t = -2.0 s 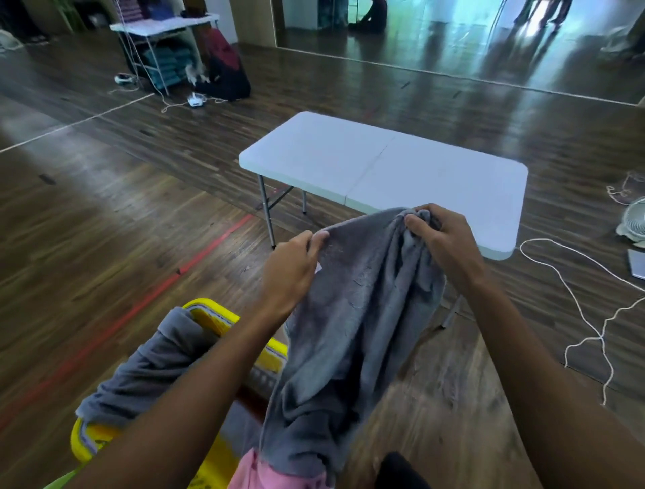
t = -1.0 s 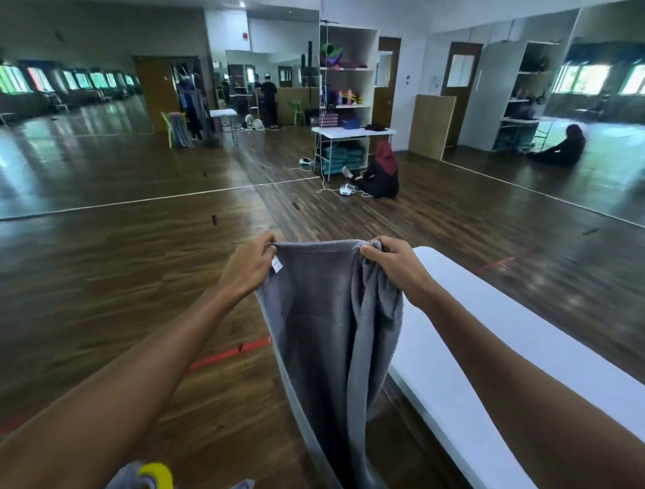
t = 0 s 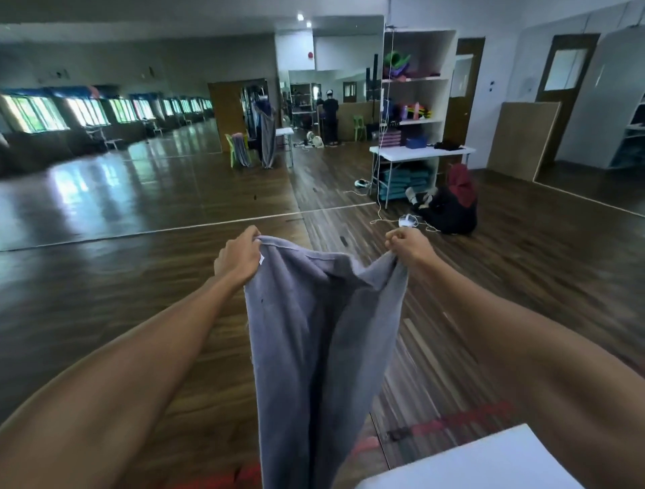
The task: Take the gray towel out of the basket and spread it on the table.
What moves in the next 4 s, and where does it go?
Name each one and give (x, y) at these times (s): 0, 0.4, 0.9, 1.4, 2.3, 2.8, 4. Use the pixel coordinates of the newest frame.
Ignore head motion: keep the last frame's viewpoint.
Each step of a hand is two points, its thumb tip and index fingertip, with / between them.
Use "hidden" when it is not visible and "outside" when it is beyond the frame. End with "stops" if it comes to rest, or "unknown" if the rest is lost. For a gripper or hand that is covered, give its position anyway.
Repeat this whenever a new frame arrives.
gray towel: (321, 348) (348, 364) (370, 394) (506, 439) outside outside outside
left hand: (255, 240)/(257, 246) (281, 274)/(282, 278) (299, 317)/(301, 322) outside outside outside unknown
right hand: (394, 244)/(389, 251) (445, 281)/(440, 287) (500, 327)/(489, 323) outside outside outside unknown

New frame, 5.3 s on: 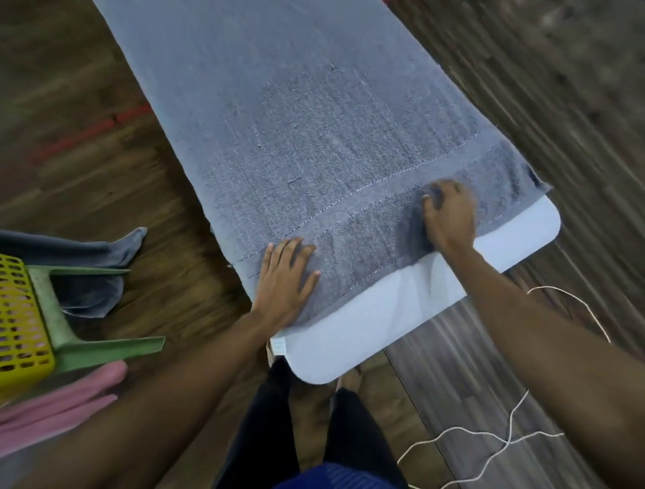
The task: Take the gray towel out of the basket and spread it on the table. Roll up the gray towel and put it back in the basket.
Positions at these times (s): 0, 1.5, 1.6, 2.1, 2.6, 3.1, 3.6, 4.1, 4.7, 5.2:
gray towel: (312, 131) (228, 60) (234, 54) (239, 54) (236, 64) (242, 78) (279, 121) (280, 113) (356, 137) (356, 137)
left hand: (315, 270)/(311, 248) (129, 73)/(134, 71) (138, 77)/(143, 73) (136, 94)/(140, 87) (147, 117)/(156, 111) (187, 186)/(194, 188) (240, 290)/(271, 290) (241, 290)/(274, 290) (373, 353)/(380, 354) outside/(609, 487)
right hand: (428, 196)/(434, 185) (170, 160)/(184, 146) (174, 165)/(187, 150) (176, 166)/(177, 159) (227, 230)/(229, 240) (225, 302)/(226, 301) (258, 329)/(260, 334) (259, 364)/(255, 359) (372, 424)/(370, 419) outside

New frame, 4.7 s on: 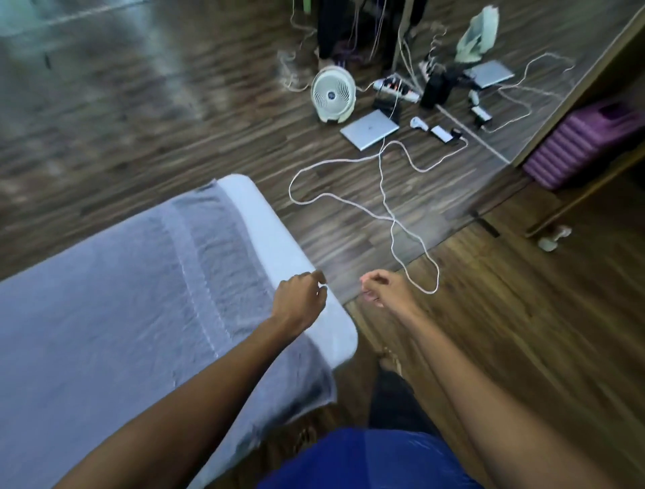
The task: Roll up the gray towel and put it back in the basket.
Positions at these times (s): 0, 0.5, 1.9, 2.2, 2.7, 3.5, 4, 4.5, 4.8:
gray towel: (121, 338) (121, 338) (98, 303) (112, 306) (114, 315) (109, 326) stops
left hand: (320, 284)/(322, 281) (375, 170)/(374, 171) (285, 262)/(261, 278) (280, 251)/(260, 262) (318, 341)/(305, 347) (325, 370)/(321, 369) (311, 374)/(299, 375) (308, 362)/(300, 365) (308, 354)/(301, 358)
right hand: (367, 286)/(362, 285) (408, 161)/(405, 161) (231, 190)/(219, 205) (231, 184)/(219, 195) (237, 195)/(227, 199) (210, 188)/(214, 196) (203, 195)/(201, 199) (209, 194)/(205, 201) (218, 197)/(207, 203)

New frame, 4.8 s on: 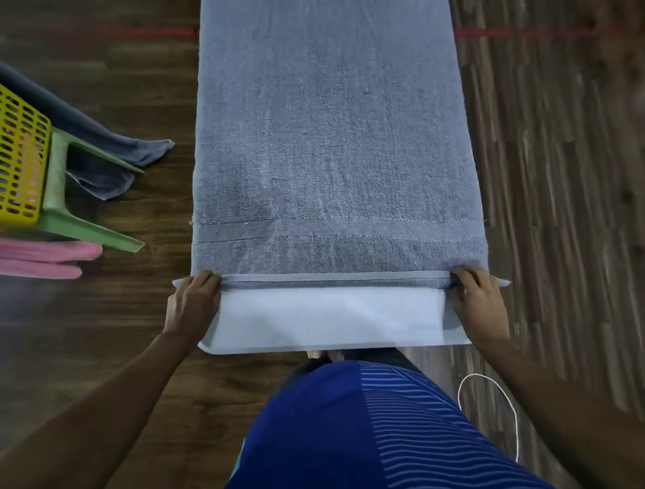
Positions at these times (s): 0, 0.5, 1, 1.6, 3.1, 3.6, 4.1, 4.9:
gray towel: (335, 136) (334, 137) (334, 129) (334, 114) (332, 111) stops
left hand: (214, 296)/(215, 287) (211, 271)/(215, 278) (225, 289)/(229, 270) (218, 249)/(216, 245) (227, 257)/(230, 255) (230, 251)/(231, 251) (240, 259)/(238, 263) (234, 253)/(238, 250)
right hand: (460, 293)/(458, 276) (460, 263)/(457, 260) (449, 282)/(450, 262) (457, 244)/(454, 239) (442, 255)/(440, 246) (446, 246)/(440, 241) (435, 251)/(436, 244) (436, 251)/(437, 241)

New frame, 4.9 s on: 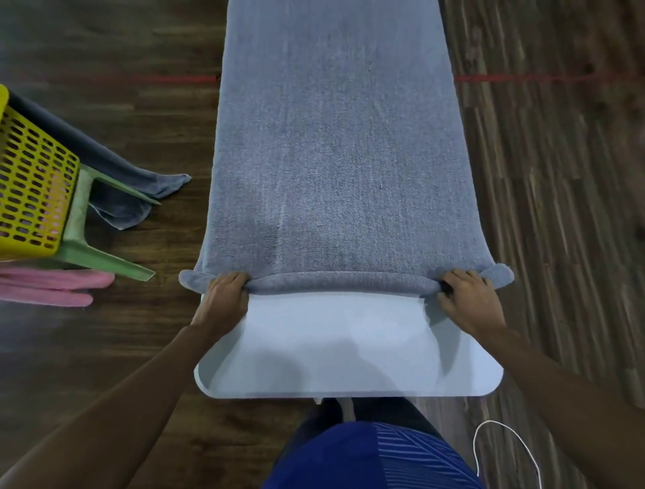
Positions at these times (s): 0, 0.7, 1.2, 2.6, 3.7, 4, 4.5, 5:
gray towel: (341, 156) (340, 153) (341, 141) (339, 170) (340, 164) (341, 172) (342, 169) (342, 167)
left hand: (241, 293)/(246, 289) (240, 289)/(243, 281) (242, 269)/(244, 265) (239, 319)/(247, 303) (248, 304)/(256, 293) (248, 297)/(249, 286) (257, 306)/(260, 290) (252, 303)/(258, 280)
right hand: (443, 295)/(444, 284) (448, 290)/(443, 274) (453, 272)/(444, 261) (453, 312)/(447, 298) (434, 307)/(430, 290) (433, 299)/(430, 281) (433, 298)/(427, 281) (435, 298)/(429, 276)

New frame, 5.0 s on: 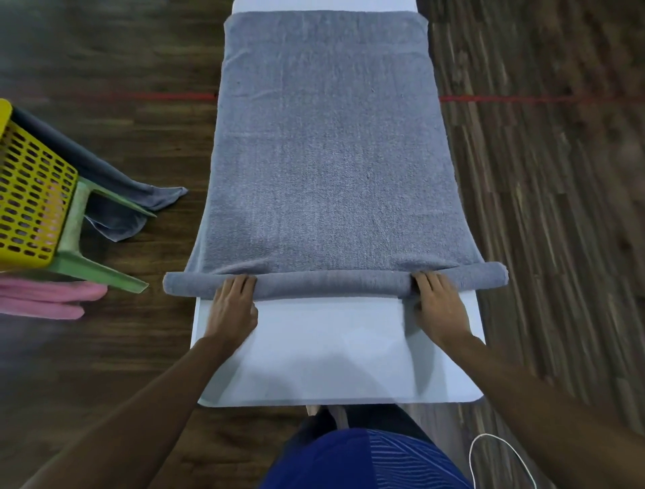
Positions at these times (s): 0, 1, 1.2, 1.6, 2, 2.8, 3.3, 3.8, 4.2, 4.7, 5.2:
gray towel: (333, 179) (331, 185) (329, 185) (329, 183) (331, 196) (332, 211) (333, 208) (334, 208) (333, 225) (334, 224) (335, 235)
left hand: (245, 311)/(251, 288) (256, 289)/(252, 292) (248, 281)/(246, 277) (249, 293)/(253, 279) (248, 284)/(249, 277) (245, 298)/(245, 289) (259, 299)/(260, 291) (254, 308)/(256, 280) (260, 294)/(256, 293) (255, 317)/(262, 292) (254, 304)/(260, 286)
right hand: (424, 306)/(417, 284) (411, 286)/(406, 270) (419, 278)/(418, 269) (415, 285)/(412, 269) (419, 273)/(415, 264) (413, 289)/(410, 273) (412, 297)/(408, 275) (415, 294)/(409, 269) (408, 292)/(406, 280) (413, 309)/(406, 282) (413, 277)/(412, 278)

